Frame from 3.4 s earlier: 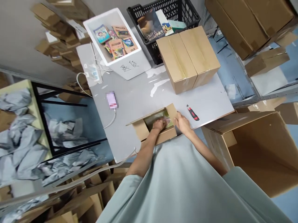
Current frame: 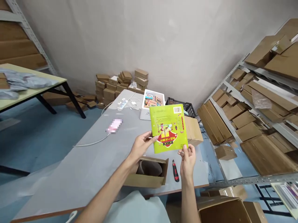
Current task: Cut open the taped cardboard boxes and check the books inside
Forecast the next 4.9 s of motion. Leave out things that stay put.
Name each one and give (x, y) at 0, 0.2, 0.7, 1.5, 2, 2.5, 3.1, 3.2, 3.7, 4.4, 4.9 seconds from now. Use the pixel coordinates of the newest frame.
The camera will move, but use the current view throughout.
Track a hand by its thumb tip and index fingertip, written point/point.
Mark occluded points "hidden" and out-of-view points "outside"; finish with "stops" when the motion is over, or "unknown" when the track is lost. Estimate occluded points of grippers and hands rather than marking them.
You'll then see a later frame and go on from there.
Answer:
green picture book: (169, 128) (169, 122) (148, 143) (139, 143) (119, 148) (140, 134) (164, 132) (168, 131) (177, 137) (176, 130) (179, 141)
left hand: (161, 137)/(159, 135) (154, 132)/(153, 131) (138, 134)/(142, 130) (147, 159)/(151, 135) (122, 138)/(133, 140) (134, 141)/(151, 143) (154, 140)/(151, 136) (155, 140)/(150, 137) (156, 139)/(156, 136) (164, 126)/(161, 127) (167, 151)/(163, 145)
right hand: (184, 144)/(186, 146) (185, 137)/(181, 137) (166, 145)/(167, 137) (154, 158)/(156, 144) (154, 154)/(159, 147) (140, 154)/(149, 144) (172, 143)/(171, 141) (173, 143)/(172, 141) (179, 143)/(179, 138) (176, 139)/(172, 146) (182, 151)/(179, 149)

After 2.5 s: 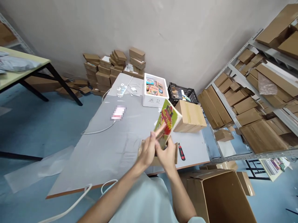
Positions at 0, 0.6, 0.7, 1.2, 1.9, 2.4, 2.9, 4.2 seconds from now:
open cardboard box: (157, 156) (157, 156) (157, 156) (157, 156) (157, 156) (157, 156) (157, 156) (122, 186)
green picture book: (167, 122) (171, 126) (172, 125) (172, 137) (167, 124) (166, 144) (184, 90) (186, 94)
left hand: (155, 128)/(166, 129) (168, 127)/(162, 122) (169, 126)/(162, 123) (170, 125)/(168, 123) (175, 113)/(171, 114) (176, 136)/(170, 130) (189, 97)/(186, 92) unknown
right hand: (157, 139)/(162, 130) (185, 129)/(181, 127) (186, 129)/(183, 127) (191, 129)/(189, 124) (184, 125)/(180, 131) (190, 136)/(186, 134) (203, 98)/(200, 98) (146, 171)/(143, 171)

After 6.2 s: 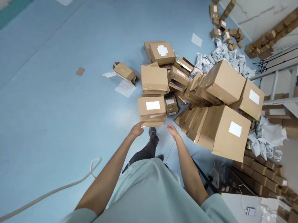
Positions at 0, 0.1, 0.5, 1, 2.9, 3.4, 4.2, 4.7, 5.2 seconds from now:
left hand: (144, 129)/(146, 122) (149, 133)/(152, 126) (184, 175)/(191, 168) outside outside unknown
right hand: (165, 125)/(164, 123) (166, 130)/(165, 129) (191, 189)/(188, 182) outside outside outside outside outside outside

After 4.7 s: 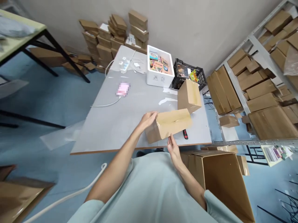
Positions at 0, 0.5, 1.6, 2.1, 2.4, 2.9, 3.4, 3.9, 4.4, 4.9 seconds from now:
taped cardboard box with white label: (169, 125) (164, 122) (156, 121) (155, 123) (155, 122) (159, 121) (158, 120) (154, 118) stops
left hand: (156, 113)/(159, 115) (136, 125)/(130, 120) (137, 134)/(135, 130) (137, 137)/(135, 135) (137, 138)/(136, 138) (129, 128)/(131, 127) (132, 125)/(132, 122) (124, 129)/(132, 126) (128, 128)/(133, 128) (136, 128)/(134, 128)
right hand: (167, 145)/(169, 132) (186, 131)/(187, 127) (175, 123)/(176, 120) (176, 125)/(174, 125) (177, 127)/(173, 129) (185, 117)/(178, 116) (180, 116)/(177, 113) (179, 118)/(173, 117) (177, 119)/(170, 121) (174, 121)/(172, 119)

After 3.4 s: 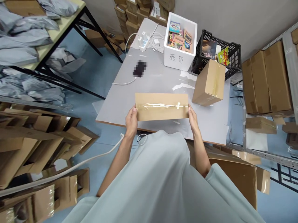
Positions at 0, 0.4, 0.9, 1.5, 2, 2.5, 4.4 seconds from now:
taped cardboard box with white label: (162, 107) (162, 104) (162, 102) (161, 102) (161, 104) (159, 101) (156, 104)
left hand: (134, 107)/(138, 104) (131, 109)/(141, 107) (136, 109)/(142, 110) (142, 111)/(142, 110) (137, 115)/(143, 117) (135, 108)/(136, 108) (136, 102)/(135, 101)
right hand: (189, 107)/(187, 103) (190, 109)/(184, 107) (187, 109)/(180, 110) (182, 111)/(181, 109) (184, 116)/(181, 116) (184, 109)/(183, 106) (177, 105)/(176, 102)

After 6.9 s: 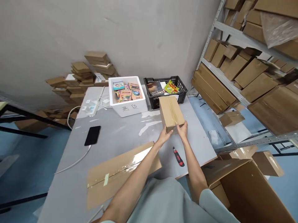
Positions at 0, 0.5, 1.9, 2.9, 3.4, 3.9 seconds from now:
taped cardboard box with white label: (122, 173) (122, 173) (116, 174) (123, 173) (131, 171) (134, 169)
taped plain cardboard box: (171, 113) (183, 110) (180, 106) stops
red and black utility knife: (178, 157) (178, 157) (103, 187) (100, 190) (161, 151) (158, 154)
left hand: (176, 129)/(172, 123) (190, 130)/(185, 120) (106, 192)/(110, 175) (109, 192)/(112, 177) (112, 187)/(110, 177) (125, 172)/(116, 166)
right hand: (177, 123)/(185, 120) (189, 115)/(196, 116) (110, 184)/(119, 178) (112, 183)/(117, 178) (159, 153)/(160, 152) (161, 154)/(162, 153)

